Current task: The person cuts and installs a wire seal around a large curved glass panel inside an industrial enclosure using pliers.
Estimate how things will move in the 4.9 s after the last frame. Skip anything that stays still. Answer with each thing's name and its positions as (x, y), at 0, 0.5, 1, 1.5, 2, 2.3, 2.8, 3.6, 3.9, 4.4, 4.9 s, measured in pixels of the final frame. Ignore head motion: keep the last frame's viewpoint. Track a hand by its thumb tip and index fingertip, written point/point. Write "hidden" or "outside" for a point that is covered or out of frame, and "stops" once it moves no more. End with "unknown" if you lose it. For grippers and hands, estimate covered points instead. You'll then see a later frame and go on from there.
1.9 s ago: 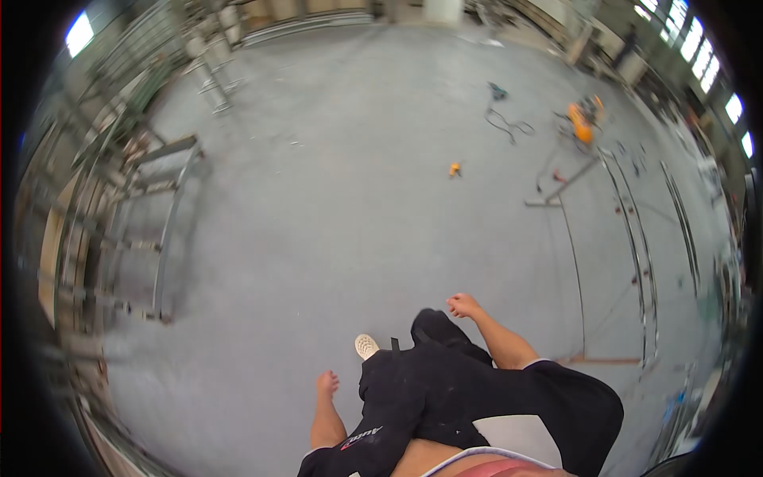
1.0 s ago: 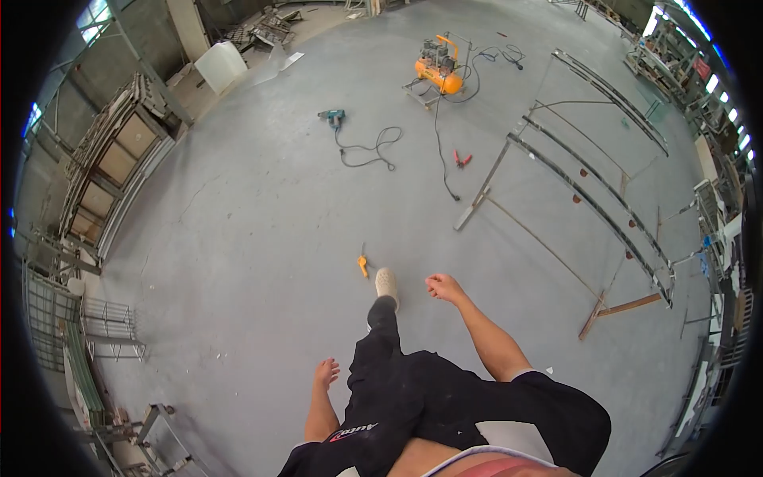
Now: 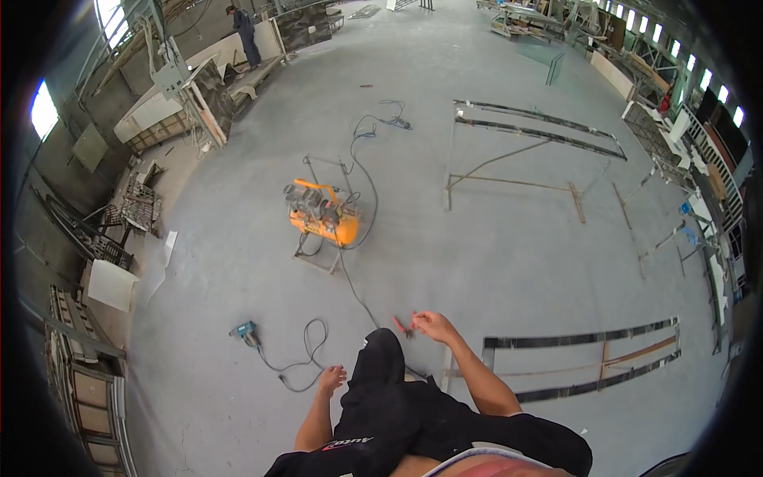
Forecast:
left hand: (341, 367)/(343, 370) (352, 233)/(351, 238) (385, 125)/(383, 127) (395, 91)/(392, 94) (423, 47)/(421, 50) (425, 49)/(424, 51) (431, 43)/(431, 44) (449, 29)/(449, 31) (451, 26)/(451, 27) (458, 16)/(458, 17) (459, 15)/(459, 16)
right hand: (417, 321)/(417, 320) (425, 172)/(425, 180) (458, 77)/(458, 81) (453, 80)/(454, 84) (464, 80)/(463, 81) (467, 60)/(467, 61) (467, 43)/(468, 45) (473, 20)/(473, 22) (475, 23)/(476, 25) (482, 25)/(481, 25) (476, 12)/(477, 13)

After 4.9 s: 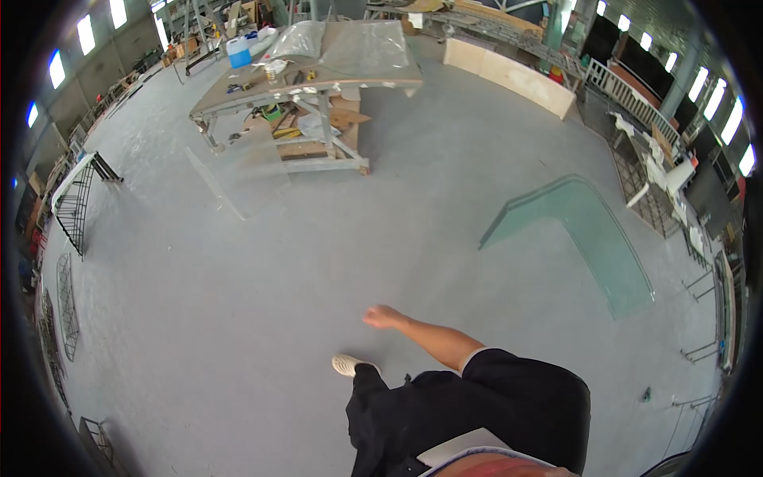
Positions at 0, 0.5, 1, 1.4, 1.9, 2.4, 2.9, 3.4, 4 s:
left hand: (359, 442)/(365, 442) (193, 299)/(198, 302) (179, 266)/(185, 270) (139, 214)/(142, 217) (136, 180)/(138, 183) (132, 160)/(133, 162) (138, 130)/(139, 132) unknown
right hand: (366, 321)/(373, 324) (337, 278)/(341, 285) (192, 168)/(195, 170) (179, 166)/(183, 168) (153, 136)/(156, 138) (164, 127)/(165, 128) (167, 119)/(167, 120) unknown

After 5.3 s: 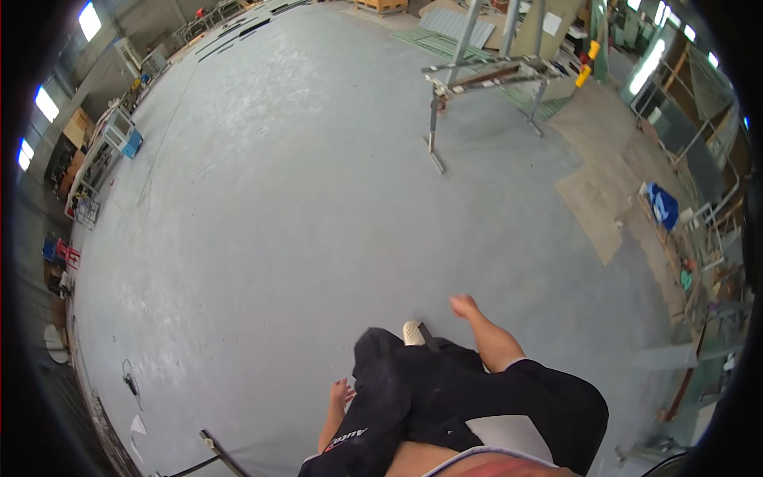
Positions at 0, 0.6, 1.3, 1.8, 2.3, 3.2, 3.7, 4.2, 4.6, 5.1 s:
left hand: (343, 378)/(346, 380) (286, 202)/(289, 208) (282, 106)/(285, 111) (268, 72)/(270, 76) (269, 51)/(271, 53) (258, 29)/(258, 31) (261, 26)/(262, 27) (257, 18)/(257, 19) (262, 13)/(262, 15) (263, 12)/(264, 13)
right hand: (449, 299)/(453, 309) (395, 173)/(398, 178) (333, 60)/(334, 64) (322, 56)/(324, 59) (311, 36)/(311, 37) (298, 29)/(299, 29) (277, 8)/(278, 9) (286, 11)/(287, 12) (285, 9)/(285, 9) (280, 1)/(280, 2)

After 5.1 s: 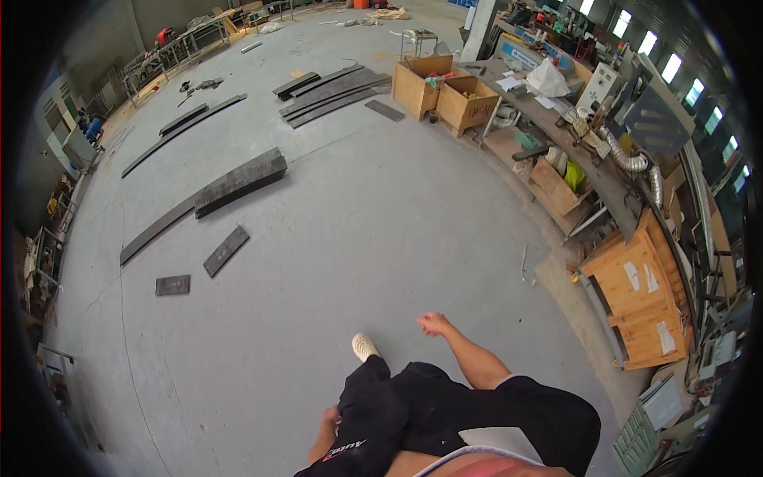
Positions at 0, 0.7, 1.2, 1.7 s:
left hand: (335, 404)/(339, 407) (300, 187)/(301, 192) (291, 122)/(291, 126) (302, 79)/(301, 83)
right hand: (417, 321)/(420, 324) (383, 171)/(387, 175) (354, 99)/(357, 104) (360, 82)/(360, 85)

